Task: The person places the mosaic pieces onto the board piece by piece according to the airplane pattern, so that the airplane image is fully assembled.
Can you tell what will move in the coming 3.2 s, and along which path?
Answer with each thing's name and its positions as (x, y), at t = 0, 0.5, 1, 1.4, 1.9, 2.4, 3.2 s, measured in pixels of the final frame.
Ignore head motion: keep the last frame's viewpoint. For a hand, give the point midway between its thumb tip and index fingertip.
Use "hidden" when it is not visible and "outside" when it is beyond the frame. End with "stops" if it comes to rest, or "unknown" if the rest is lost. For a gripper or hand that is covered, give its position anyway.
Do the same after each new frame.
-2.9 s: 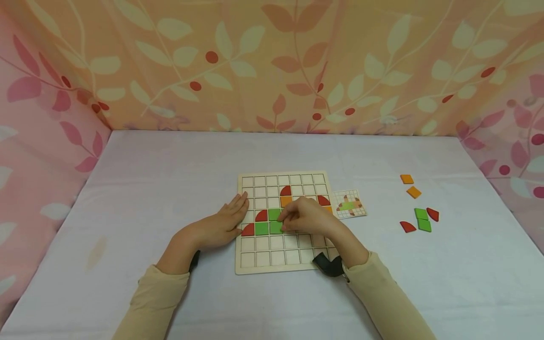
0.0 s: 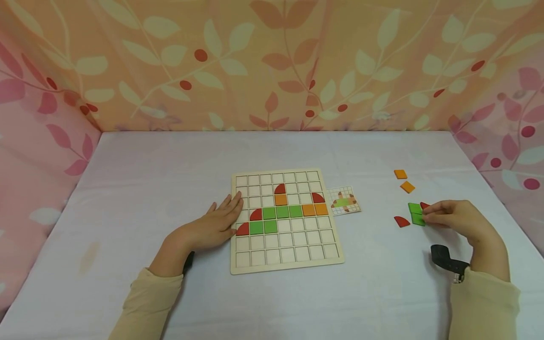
green square mosaic tile: (417, 219) (414, 218) (413, 220) (414, 220) (410, 219) (400, 211) (383, 210)
right hand: (423, 215) (418, 216) (415, 219) (415, 221) (413, 219) (405, 210) (386, 210)

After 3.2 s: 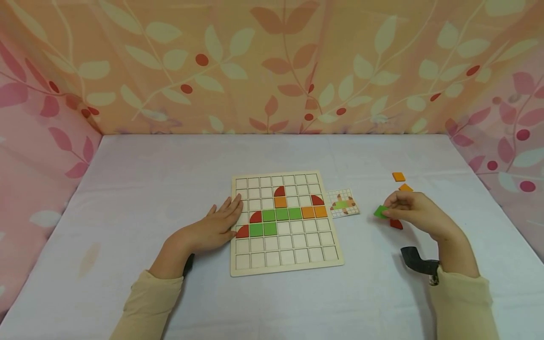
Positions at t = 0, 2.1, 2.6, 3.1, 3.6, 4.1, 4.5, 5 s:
green square mosaic tile: (382, 212) (315, 219) (293, 225) (284, 227) stops
right hand: (385, 212) (316, 218) (293, 223) (285, 227) (284, 227) (286, 227) (288, 226) (325, 215)

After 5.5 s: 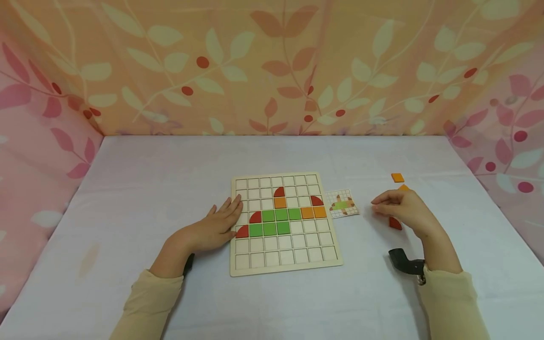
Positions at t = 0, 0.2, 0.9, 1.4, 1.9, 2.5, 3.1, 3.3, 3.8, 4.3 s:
green square mosaic tile: (406, 209) (406, 209) (406, 209) (406, 208) (405, 208) (405, 208) (404, 209) (404, 209) (401, 208) (396, 205)
right hand: (373, 206) (384, 203) (403, 206) (410, 207) (411, 206) (409, 211) (409, 211) (409, 210) (405, 208) (401, 204)

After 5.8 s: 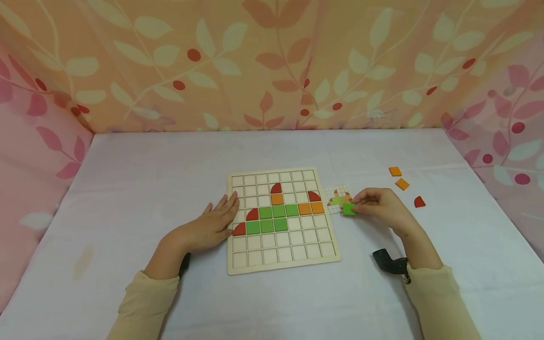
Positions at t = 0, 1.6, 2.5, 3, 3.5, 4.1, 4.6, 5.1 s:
green square mosaic tile: (348, 209) (298, 222) (294, 222) stops
right hand: (353, 207) (302, 219) (298, 220) (300, 219) (317, 207) (375, 188) (400, 180) (407, 179)

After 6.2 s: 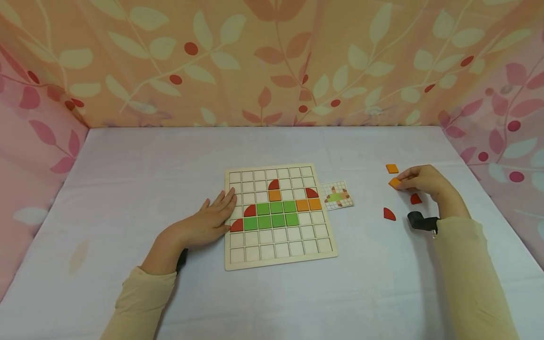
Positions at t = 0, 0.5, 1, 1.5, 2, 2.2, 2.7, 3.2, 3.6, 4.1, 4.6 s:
orange square mosaic tile: (395, 183) (391, 185) (386, 186) (375, 185) (364, 187) (360, 187) (348, 191) (340, 195) (333, 199) (323, 204) (313, 212)
right hand: (397, 183) (393, 185) (387, 186) (377, 185) (366, 186) (361, 188) (349, 192) (341, 195) (333, 200) (323, 205) (313, 212)

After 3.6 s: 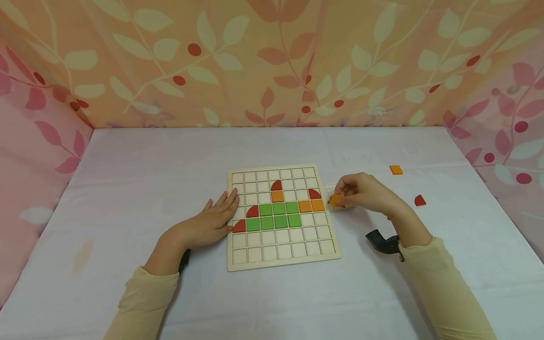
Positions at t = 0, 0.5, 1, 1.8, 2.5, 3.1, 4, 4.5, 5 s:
orange square mosaic tile: (336, 200) (326, 205) (316, 213) (308, 219) stops
right hand: (336, 201) (326, 206) (316, 213) (309, 218) (309, 218) (322, 204) (385, 174) (398, 170) (399, 169)

